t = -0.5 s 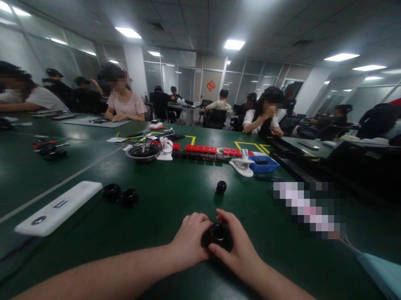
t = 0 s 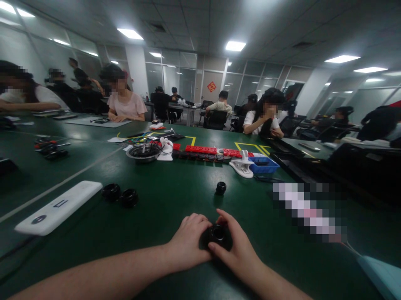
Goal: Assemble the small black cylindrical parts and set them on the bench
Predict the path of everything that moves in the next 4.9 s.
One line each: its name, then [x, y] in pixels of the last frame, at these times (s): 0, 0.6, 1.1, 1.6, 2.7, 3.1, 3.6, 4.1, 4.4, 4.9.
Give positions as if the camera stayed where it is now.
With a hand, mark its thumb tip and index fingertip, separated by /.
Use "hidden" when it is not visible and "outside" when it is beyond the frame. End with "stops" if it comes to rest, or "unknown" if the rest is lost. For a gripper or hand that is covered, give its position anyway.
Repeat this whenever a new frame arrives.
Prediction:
left hand: [185, 253]/[188, 232] [188, 253]/[188, 233] [187, 254]/[189, 235] [185, 253]/[190, 234] [185, 250]/[189, 233] [185, 251]/[189, 234] [183, 250]/[188, 235] [189, 252]/[189, 236] [188, 253]/[182, 243] [186, 253]/[182, 243]
right hand: [190, 241]/[191, 209] [192, 238]/[190, 218] [192, 241]/[190, 214] [192, 243]/[190, 216] [196, 245]/[191, 215] [191, 241]/[192, 214] [189, 245]/[190, 212] [191, 240]/[195, 207] [196, 243]/[192, 214] [192, 243]/[191, 214]

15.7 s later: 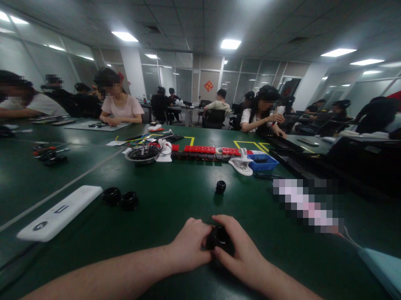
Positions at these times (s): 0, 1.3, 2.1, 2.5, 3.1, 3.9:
left hand: [187, 251]/[181, 244] [189, 253]/[183, 244] [188, 251]/[181, 244] [192, 252]/[185, 244] stops
right hand: [196, 247]/[188, 219] [195, 246]/[190, 217] [199, 248]/[187, 221] [194, 242]/[190, 219] [197, 240]/[197, 204] [198, 233]/[198, 217]

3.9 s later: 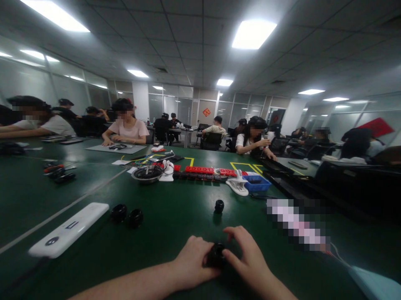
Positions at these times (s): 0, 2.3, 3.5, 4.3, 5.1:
right hand: [198, 247]/[197, 232] [196, 244]/[190, 226] [194, 261]/[182, 234] [194, 266]/[184, 237] [193, 251]/[192, 236]

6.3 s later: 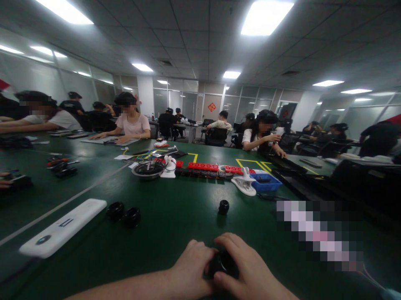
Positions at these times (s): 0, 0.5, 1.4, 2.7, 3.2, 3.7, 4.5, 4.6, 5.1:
right hand: [198, 278]/[188, 247] [200, 279]/[188, 243] [199, 280]/[190, 244] [202, 273]/[190, 241] [199, 274]/[190, 241] [199, 271]/[189, 239] [202, 275]/[188, 239] [199, 271]/[191, 234] [204, 274]/[190, 236]

